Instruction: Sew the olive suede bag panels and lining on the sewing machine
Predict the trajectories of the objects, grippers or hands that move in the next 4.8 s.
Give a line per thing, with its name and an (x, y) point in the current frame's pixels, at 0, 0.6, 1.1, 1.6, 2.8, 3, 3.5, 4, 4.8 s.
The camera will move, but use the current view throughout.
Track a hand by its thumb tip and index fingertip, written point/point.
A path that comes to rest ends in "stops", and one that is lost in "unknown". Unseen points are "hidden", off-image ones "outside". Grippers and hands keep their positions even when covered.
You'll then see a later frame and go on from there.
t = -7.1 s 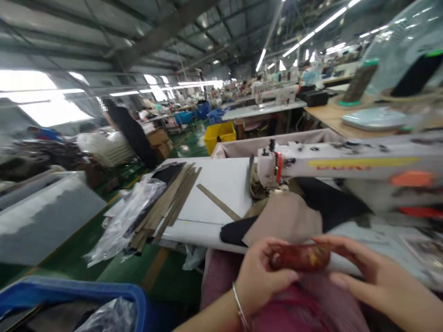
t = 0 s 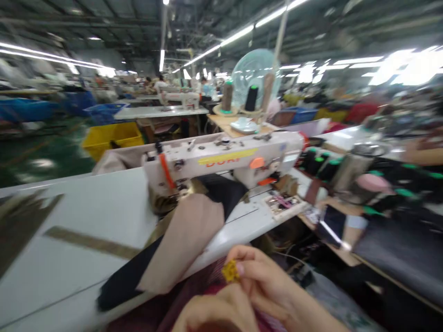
roasted sweet potato: hidden hidden (207, 267) (214, 268) (217, 260) (217, 263) (217, 265) (219, 261) (220, 260)
right hand: (239, 273)/(232, 268) (237, 261)/(228, 248) (234, 264)/(230, 257) (228, 265)/(226, 257) (230, 264)/(227, 256) (227, 266)/(226, 257) (223, 262)/(226, 258) (226, 263)/(229, 258) (234, 251)/(235, 252)

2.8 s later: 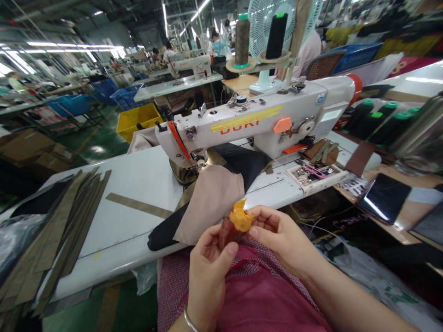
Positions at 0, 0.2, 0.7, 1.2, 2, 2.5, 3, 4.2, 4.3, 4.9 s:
roasted sweet potato: (235, 226) (235, 228) (235, 231) (236, 227) (238, 226) (241, 230) (239, 232) (269, 231) (270, 228) (272, 225)
left hand: (234, 242)/(228, 227) (236, 246)/(227, 229) (241, 252)/(235, 233) (234, 252)/(221, 228) (227, 237)/(232, 224) unknown
right hand: (247, 231)/(245, 223) (245, 232)/(243, 224) (240, 228)/(243, 225) (243, 229)/(247, 225) (252, 219)/(253, 220) (246, 227)/(252, 223) (256, 234)/(258, 231) (280, 226)/(280, 226) (283, 226)/(282, 226) (285, 232)/(284, 227)

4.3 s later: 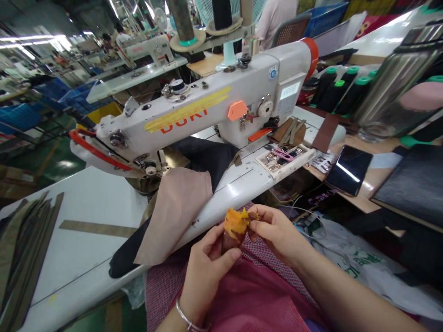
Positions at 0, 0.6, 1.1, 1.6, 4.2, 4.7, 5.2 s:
roasted sweet potato: (234, 231) (233, 228) (232, 230) (226, 229) hidden hidden (255, 254)
left hand: (241, 252)/(234, 225) (238, 247)/(223, 222) (233, 252)/(224, 228) (215, 243)/(225, 230) unknown
right hand: (246, 226)/(246, 225) (245, 235)/(246, 227) (241, 234)/(242, 231) (246, 225)/(246, 221) unknown

